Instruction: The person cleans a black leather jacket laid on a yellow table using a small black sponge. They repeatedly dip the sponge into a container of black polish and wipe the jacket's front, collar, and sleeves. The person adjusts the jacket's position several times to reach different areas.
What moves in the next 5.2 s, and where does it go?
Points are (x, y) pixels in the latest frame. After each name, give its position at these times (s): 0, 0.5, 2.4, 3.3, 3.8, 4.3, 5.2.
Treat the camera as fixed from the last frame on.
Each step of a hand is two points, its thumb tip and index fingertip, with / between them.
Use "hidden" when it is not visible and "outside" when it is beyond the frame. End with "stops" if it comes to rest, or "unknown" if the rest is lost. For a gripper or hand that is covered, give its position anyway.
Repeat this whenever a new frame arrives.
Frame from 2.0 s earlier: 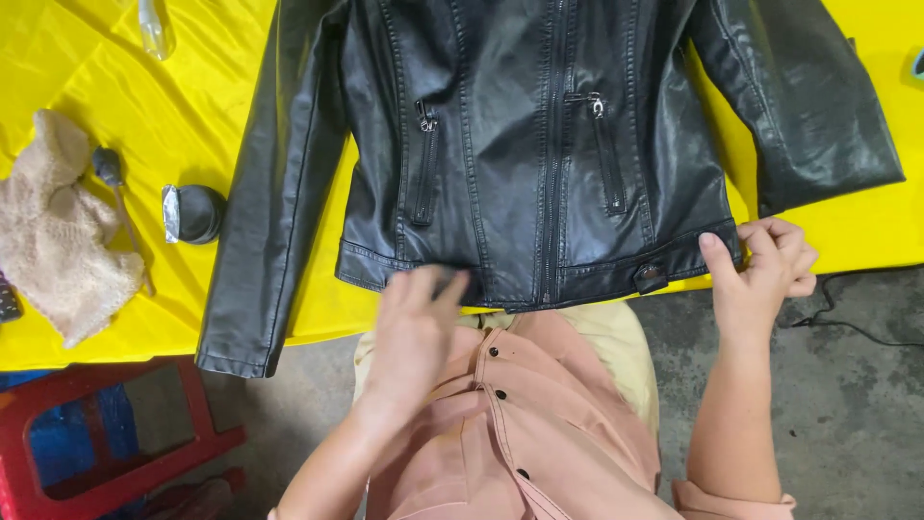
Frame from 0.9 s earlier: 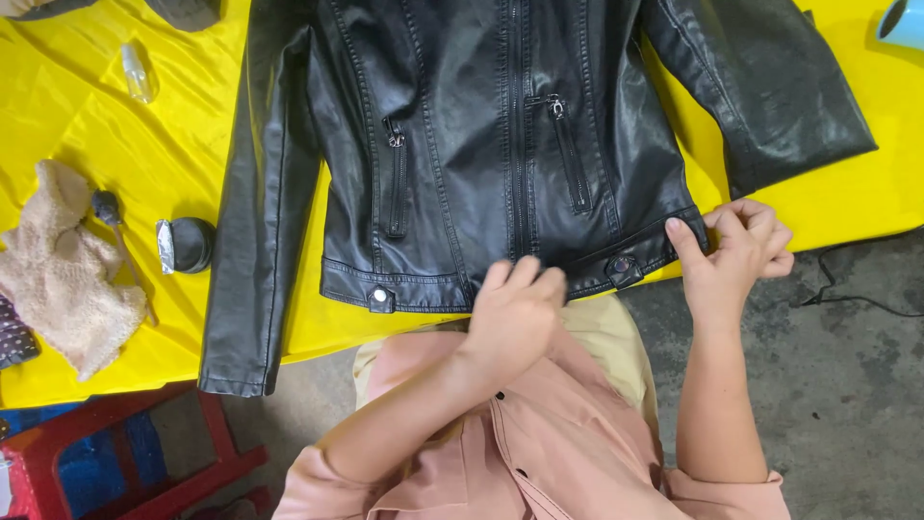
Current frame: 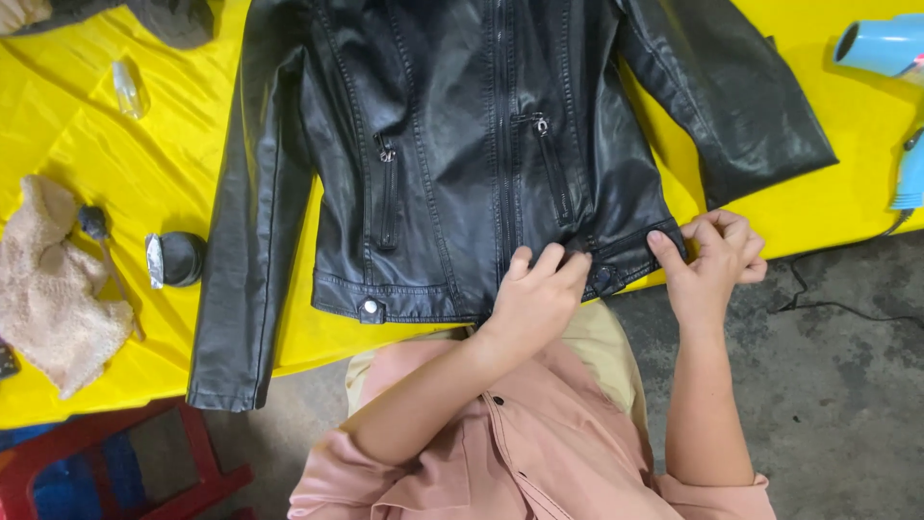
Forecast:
black leather jacket: (488, 116) (479, 118) (205, 209) (405, 96) (597, 108) (448, 50) (518, 53)
small black sponge: (575, 251) (557, 283) (206, 386) (227, 375) (167, 331) (94, 277) (224, 341)
left hand: (575, 276)/(580, 270) (553, 315)/(553, 314) (185, 389)/(197, 386) (248, 385)/(208, 371) unknown
right hand: (652, 234)/(678, 247) (650, 238)/(674, 245) (688, 175)/(702, 99) (600, 38)/(639, 27) outside outside outside

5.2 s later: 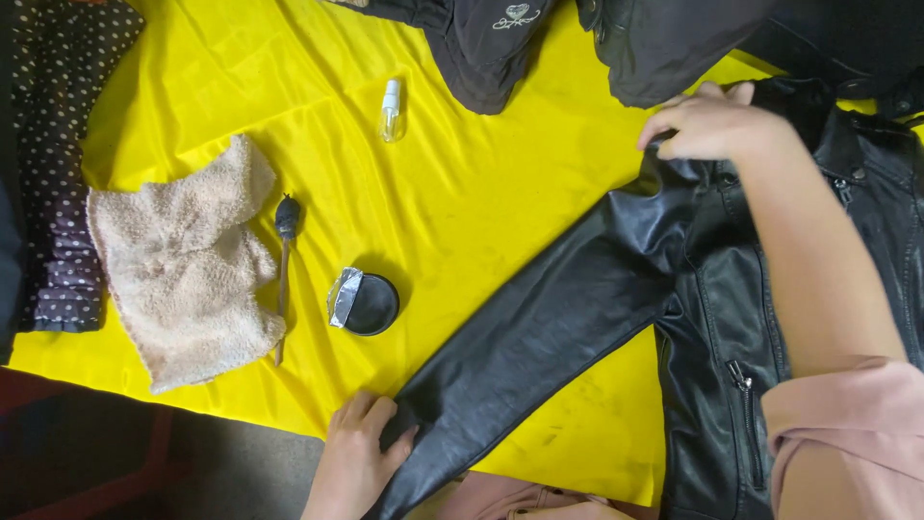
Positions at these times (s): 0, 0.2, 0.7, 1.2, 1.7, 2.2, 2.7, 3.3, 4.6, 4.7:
black leather jacket: (823, 311) (835, 319) (810, 314) (809, 312) (769, 311) stops
small black sponge: (397, 426) (394, 459) (390, 464) (377, 473) (341, 386) (354, 320) (364, 313) (490, 280) hidden hidden
left hand: (415, 430)/(400, 416) (415, 462)/(395, 457) (413, 468)/(398, 460) (395, 478)/(385, 452) (350, 391)/(354, 360) (357, 327)/(356, 309) (361, 326)/(364, 313) (499, 285)/(494, 280) (594, 313)/(619, 307) (574, 338)/(592, 337)
right hand: (666, 144)/(640, 144) (702, 134)/(694, 132) (629, 142)/(640, 123) (602, 205)/(609, 159) (463, 321)/(468, 246) (373, 358)/(387, 251) (370, 349)/(383, 252) (601, 340)/(622, 282) (683, 187)/(665, 164) (679, 186)/(661, 165)

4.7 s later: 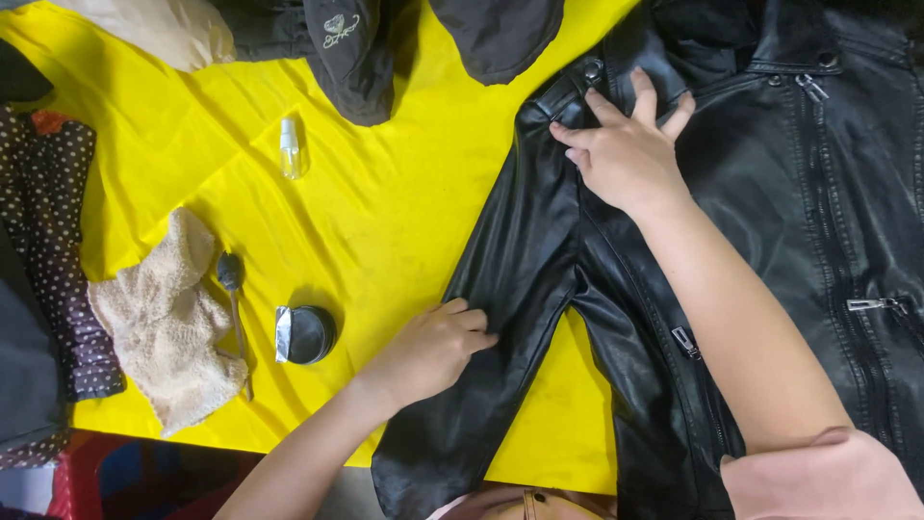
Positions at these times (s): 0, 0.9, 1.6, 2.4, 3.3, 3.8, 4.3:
small black sponge: hidden (540, 146) hidden hidden (465, 190) (514, 223) (572, 262)
left hand: (477, 340)/(500, 335) (541, 161)/(543, 166) (562, 203)/(574, 199) (497, 266)/(520, 257) (452, 178)/(476, 178) (478, 313)/(502, 312) (554, 268)/(570, 259)
right hand: (571, 148)/(552, 129) (606, 144)/(556, 133) (610, 140)/(556, 133) (536, 151)/(533, 108) (537, 125)/(535, 107) (539, 124)/(533, 109) (583, 313)/(590, 264)

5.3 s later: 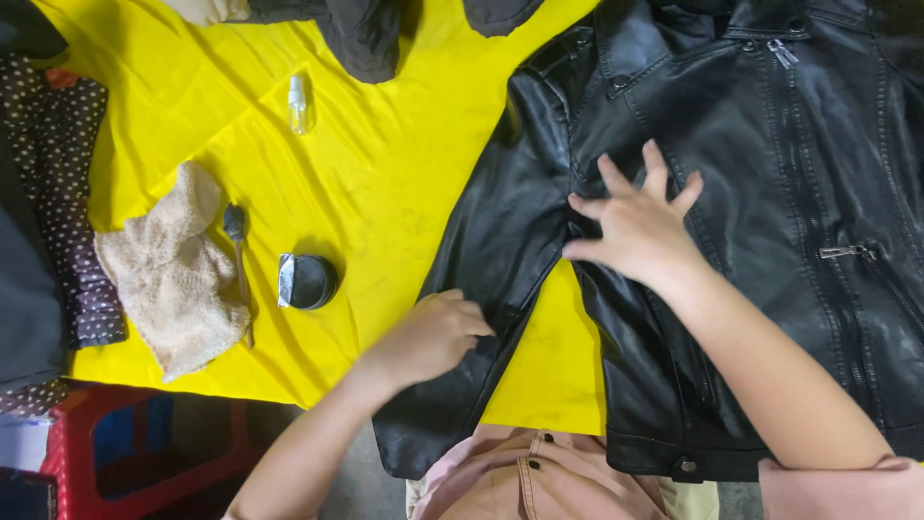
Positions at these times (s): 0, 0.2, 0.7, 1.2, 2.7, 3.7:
small black sponge: (486, 217) (471, 221) hidden hidden (431, 278) (549, 323)
left hand: (478, 328)/(491, 329) (460, 220)/(485, 211) (497, 275)/(519, 275) (563, 211)/(568, 217) (442, 263)/(460, 259) (534, 324)/(540, 323)
right hand: (573, 241)/(577, 208) (565, 137)/(550, 116) (550, 106)/(536, 94) (557, 98)/(540, 98) (512, 107)/(556, 49) (513, 109)/(556, 80)

